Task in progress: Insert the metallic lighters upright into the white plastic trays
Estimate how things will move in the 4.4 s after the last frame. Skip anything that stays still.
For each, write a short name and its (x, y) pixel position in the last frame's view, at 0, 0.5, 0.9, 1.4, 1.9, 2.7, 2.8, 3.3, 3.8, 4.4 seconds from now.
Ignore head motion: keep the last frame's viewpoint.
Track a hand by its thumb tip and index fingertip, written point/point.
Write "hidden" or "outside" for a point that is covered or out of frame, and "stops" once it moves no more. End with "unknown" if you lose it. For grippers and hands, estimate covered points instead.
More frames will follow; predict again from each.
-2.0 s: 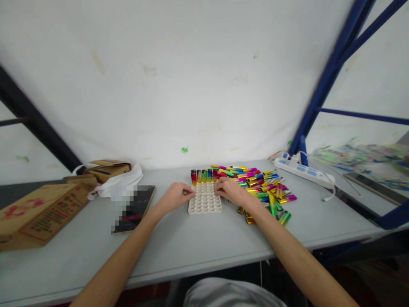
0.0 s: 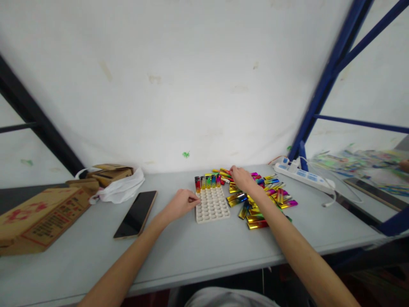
red and gold metallic lighter: (229, 175) (229, 168) (215, 181) (216, 189) (215, 188) (214, 187) (212, 190) (204, 187) (199, 188) (199, 186)
right hand: (233, 173)/(232, 174) (228, 154)/(228, 164) (212, 169)/(212, 182) (214, 179)/(218, 190) unknown

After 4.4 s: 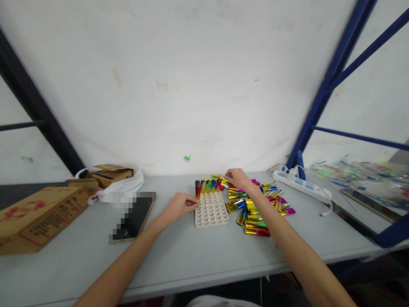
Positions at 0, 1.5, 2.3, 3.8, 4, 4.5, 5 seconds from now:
red and gold metallic lighter: hidden (224, 181) (219, 191) (221, 190) (220, 189) (206, 194) (200, 196)
left hand: (199, 206)/(200, 208) (201, 203)/(200, 208) (201, 204)/(201, 206) (201, 203)/(200, 206) (201, 203)/(200, 206) (194, 195)/(193, 202) (195, 195)/(195, 201)
right hand: (227, 178)/(226, 178) (223, 168)/(221, 176) (217, 181)/(220, 194) (219, 178)/(222, 194) (220, 176)/(213, 188) (204, 190)/(204, 191) (199, 195)/(201, 195)

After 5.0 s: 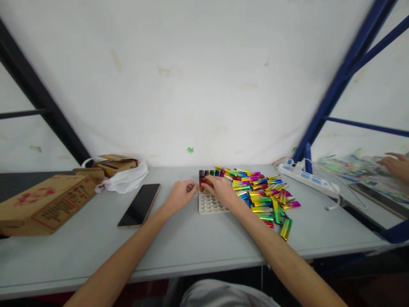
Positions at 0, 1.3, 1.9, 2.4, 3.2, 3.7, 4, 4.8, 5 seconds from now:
red and gold metallic lighter: hidden (235, 176) (232, 174) (239, 170) (227, 181) (224, 184) (223, 184) (222, 184) (218, 188)
left hand: (198, 186)/(199, 192) (204, 195)/(204, 197) (204, 195)/(204, 197) (205, 195)/(203, 197) (205, 195)/(203, 197) (205, 193)/(203, 196) (204, 193)/(203, 197) (204, 193)/(203, 197) (200, 190)/(198, 196)
right hand: (202, 186)/(204, 186) (236, 177)/(237, 177) (232, 161)/(233, 171) (240, 159)/(235, 166) (228, 166)/(227, 186) (222, 175)/(226, 188) unknown

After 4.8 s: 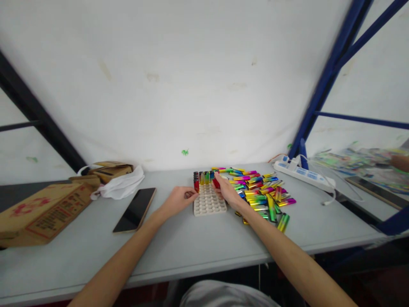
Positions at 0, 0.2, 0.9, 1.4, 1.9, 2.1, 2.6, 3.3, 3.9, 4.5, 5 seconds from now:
red and gold metallic lighter: (217, 185) (213, 188) (199, 190) stops
left hand: (199, 194)/(198, 199) (194, 191)/(194, 198) (192, 189)/(188, 200) (193, 188)/(188, 200) (193, 189)/(190, 200) (193, 189)/(191, 199) (194, 190)/(191, 200) (190, 189)/(194, 188) (199, 196)/(195, 190) (200, 196)/(196, 188) (201, 197)/(194, 187)
right hand: (214, 173)/(214, 188) (209, 177)/(208, 187) (198, 188)/(200, 189) (217, 172)/(217, 173) (220, 181)/(214, 176) (217, 178)/(217, 178) (218, 173)/(219, 175) (218, 181)/(216, 178) (237, 165)/(234, 162) (247, 170)/(244, 168) (289, 252)/(278, 231)

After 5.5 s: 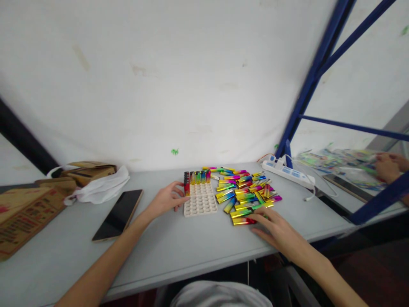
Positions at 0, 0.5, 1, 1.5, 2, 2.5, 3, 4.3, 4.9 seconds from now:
red and gold metallic lighter: (245, 222) (244, 199) (215, 169) (207, 184) (211, 184) (210, 185) (211, 184) (189, 192) (188, 193)
left hand: (190, 199)/(185, 188) (190, 199)/(186, 190) (190, 194)/(186, 189) (182, 168)/(187, 172) unknown
right hand: (254, 227)/(248, 219) (252, 204)/(246, 201) (217, 157)/(215, 165) (204, 174)/(208, 188) (208, 177)/(211, 188) (206, 176)/(210, 190) (210, 179)/(212, 188) (193, 189)/(191, 187) (191, 192)/(189, 190)

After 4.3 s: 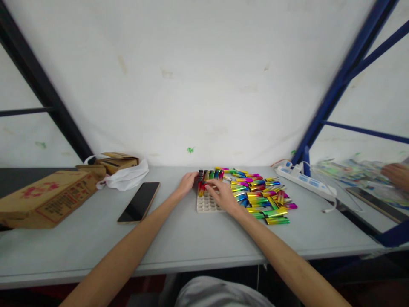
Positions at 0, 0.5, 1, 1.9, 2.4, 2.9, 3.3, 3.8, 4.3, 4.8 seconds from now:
red and gold metallic lighter: hidden hidden hidden hidden hidden (263, 176) (263, 172) (231, 171) (228, 183) (228, 183)
right hand: (207, 186)/(204, 184) (204, 188)/(202, 187) (202, 220)/(202, 200) (202, 216)/(201, 200) (256, 171)/(253, 171) (260, 180)/(259, 179) (262, 169)/(262, 169) (231, 162)/(229, 168) (219, 180)/(227, 191) (220, 180)/(229, 190)

